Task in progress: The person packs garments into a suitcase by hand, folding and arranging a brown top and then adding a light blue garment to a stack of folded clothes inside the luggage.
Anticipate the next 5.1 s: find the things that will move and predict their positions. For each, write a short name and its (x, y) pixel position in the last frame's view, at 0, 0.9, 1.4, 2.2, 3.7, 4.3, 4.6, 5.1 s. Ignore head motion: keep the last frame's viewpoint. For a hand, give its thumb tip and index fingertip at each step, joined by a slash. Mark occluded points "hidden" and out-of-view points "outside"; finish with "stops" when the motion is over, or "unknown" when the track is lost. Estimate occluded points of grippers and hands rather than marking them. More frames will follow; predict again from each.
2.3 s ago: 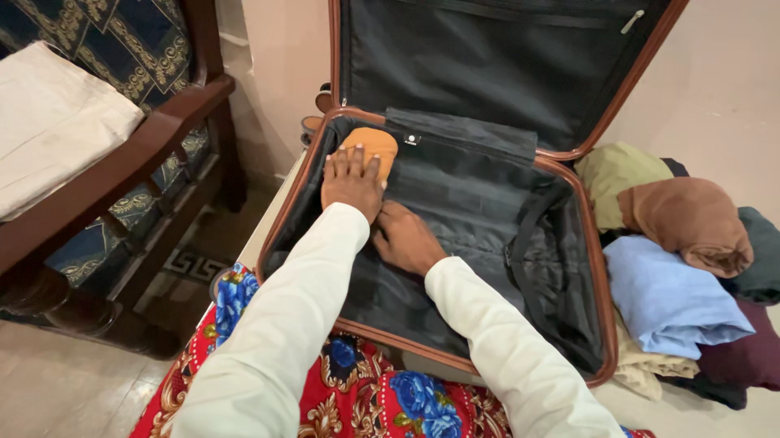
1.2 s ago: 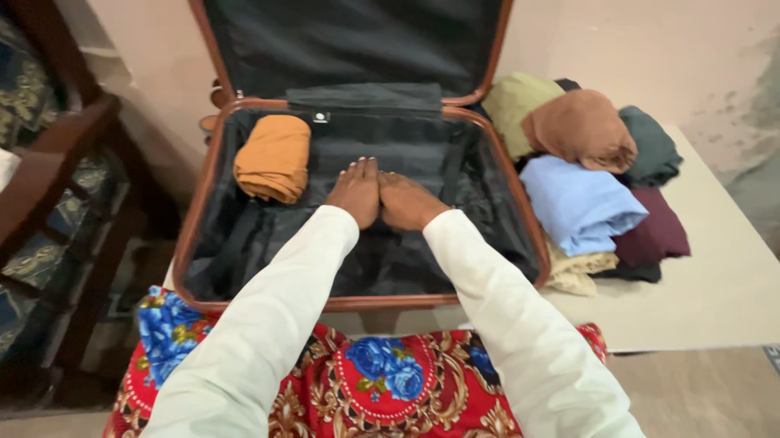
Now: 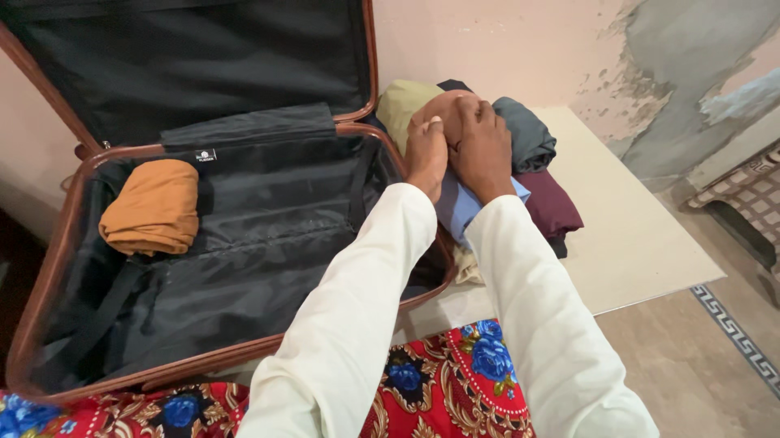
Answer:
brown top: (448, 116) (296, 208) (297, 245) (309, 237) (289, 245) (287, 250) (284, 256) (287, 250)
left hand: (436, 117)/(444, 122) (298, 176)/(278, 168) (289, 205)/(275, 198) (279, 233)/(281, 202) (229, 254)/(208, 245) (260, 262)/(241, 242) (242, 260)/(240, 232) (262, 264)/(225, 240)
right hand: (446, 142)/(462, 97) (292, 206)/(308, 144) (293, 236)/(295, 204) (334, 213)/(324, 197) (317, 218)/(318, 213) (285, 260)/(271, 233) stops

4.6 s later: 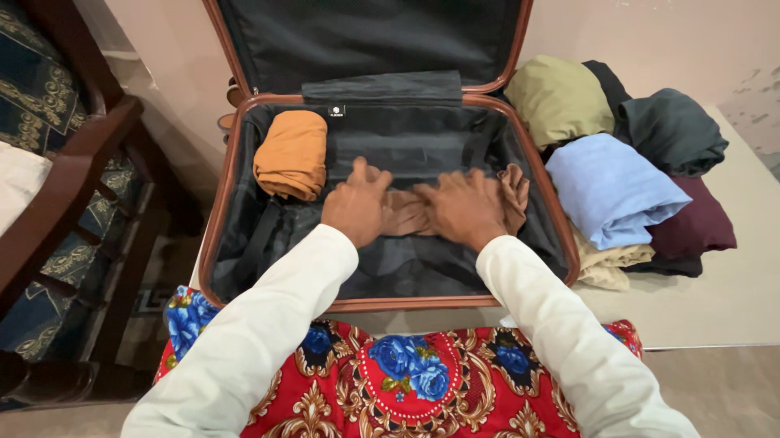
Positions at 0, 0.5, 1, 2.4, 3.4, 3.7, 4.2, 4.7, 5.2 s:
brown top: (414, 209) (417, 205) (422, 199) (392, 165) (382, 171) (375, 188) (380, 203) (368, 197) (374, 171)
left hand: (386, 206)/(387, 179) (401, 213)/(372, 184) (365, 195)/(364, 175) (316, 120)/(316, 94) (283, 163)/(279, 150) (274, 202)/(275, 201) (307, 152)/(314, 131) (309, 84)/(307, 85) (292, 73)/(293, 86)
right hand: (427, 208)/(419, 188) (421, 209)/(414, 185) (447, 190)/(439, 180) (427, 161)/(432, 151) (452, 188)/(450, 169) (449, 216)/(442, 189) (436, 199)/(428, 188) (420, 195)/(427, 182) (449, 116)/(454, 129)

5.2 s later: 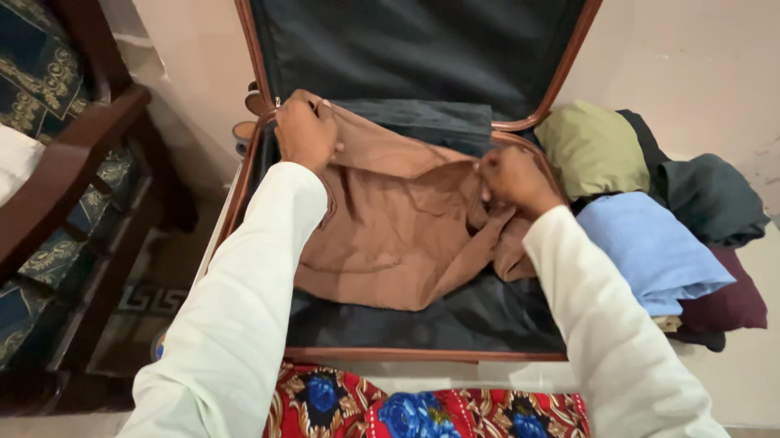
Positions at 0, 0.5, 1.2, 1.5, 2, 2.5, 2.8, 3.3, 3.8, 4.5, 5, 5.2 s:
brown top: (396, 213) (391, 194) (399, 196) (402, 192) (387, 183) (400, 185) (400, 198) (397, 192) (395, 195) (396, 219) stops
left hand: (325, 105)/(324, 117) (340, 122)/(335, 108) (382, 107)/(377, 80) (373, 122)/(379, 89) (437, 239)/(422, 226) (446, 245)/(439, 228) (436, 276)/(438, 229) (394, 247)/(388, 229) (392, 263)/(392, 251) (344, 312)/(345, 288) (336, 302)/(310, 303) (343, 300)/(338, 281)
right hand: (481, 164)/(483, 177) (444, 163)/(440, 152) (423, 208)/(425, 200) (453, 204)/(445, 200) (504, 191)/(512, 176) (543, 197)/(550, 184) (529, 243)/(529, 233) (444, 254)/(444, 241) (449, 262)/(453, 255) (413, 322)/(415, 300) (429, 288)/(431, 279) (431, 286)/(433, 277)

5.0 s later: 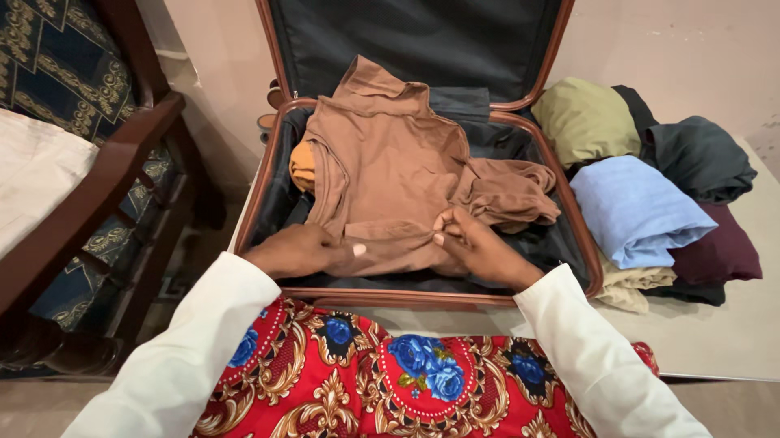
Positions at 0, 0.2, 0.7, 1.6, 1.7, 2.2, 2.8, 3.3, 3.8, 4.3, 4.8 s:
brown top: (400, 178) (402, 178) (403, 177) (406, 180) (405, 179) (404, 187) (408, 193) (399, 192) (400, 198) (404, 207) (406, 206)
left hand: (354, 255)/(332, 260) (360, 251)/(355, 237) (346, 223)/(339, 221) (350, 240)/(336, 228) (352, 218)/(338, 209) (368, 89)/(363, 82) (368, 74)/(363, 72) (375, 101)/(366, 100) (343, 106)/(344, 89) (345, 90)/(336, 93) (343, 95)/(339, 97)
right hand: (436, 241)/(438, 233) (438, 237)/(439, 231) (440, 238)/(446, 228) (437, 244)/(444, 234) (434, 226)/(438, 220) (419, 109)/(430, 86) (429, 103)/(435, 88) (440, 94)/(439, 99) (451, 136)/(452, 124) (462, 134)/(466, 132) (421, 145)/(435, 143)

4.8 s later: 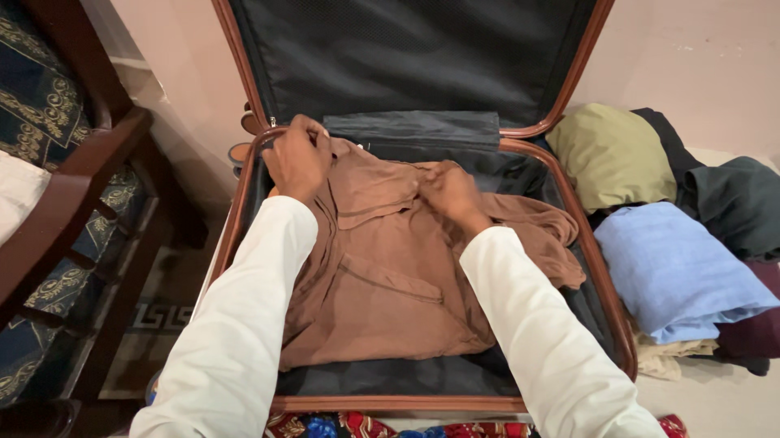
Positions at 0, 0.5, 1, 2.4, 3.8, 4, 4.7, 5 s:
brown top: (400, 255) (399, 258) (398, 255) (406, 277) (417, 259) (423, 259) (426, 270) (429, 262)
left hand: (323, 132)/(319, 132) (323, 139)/(318, 130) (319, 138)/(314, 127) (319, 375)/(330, 356) (320, 256)/(307, 242) (310, 283)/(305, 247) (309, 267)/(294, 237) (318, 319)/(321, 288)
right hand: (417, 182)/(433, 178) (406, 205)/(408, 205) (433, 199)/(425, 194) (501, 299)/(483, 277) (550, 296)/(556, 280) (550, 308)/(551, 281) (537, 312)/(527, 295) (507, 331)/(502, 313)

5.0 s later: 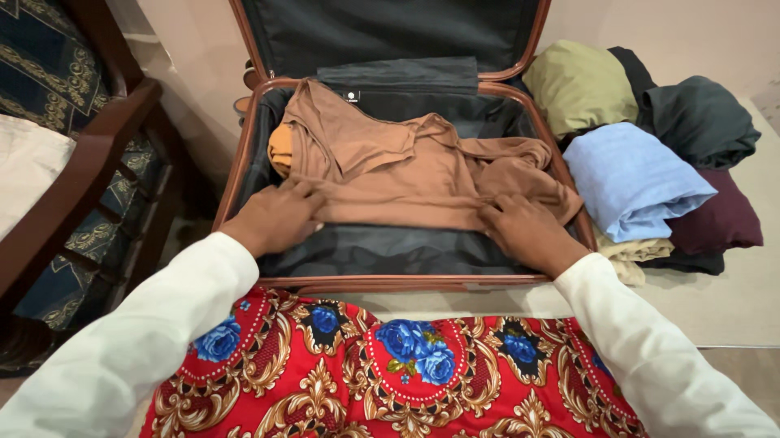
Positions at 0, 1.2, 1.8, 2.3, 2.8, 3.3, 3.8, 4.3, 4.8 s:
brown top: (414, 173) (409, 168) (408, 169) (408, 176) (409, 176) (408, 175) (413, 174) (410, 168) (408, 153)
left hand: (320, 226)/(322, 201) (313, 91)/(314, 90) (302, 93)/(305, 95) (300, 114)/(306, 109) (318, 115)/(322, 99) (334, 137)/(322, 97) (316, 230)/(322, 200) (303, 223)/(309, 203) (298, 146)/(297, 129)
right hand: (486, 231)/(481, 217) (492, 116)/(496, 112) (503, 124)/(499, 121) (503, 156)/(502, 141) (498, 150)/(493, 139) (480, 170)/(482, 151) (491, 243)/(478, 210) (500, 188)/(505, 182) (506, 145)/(503, 142)

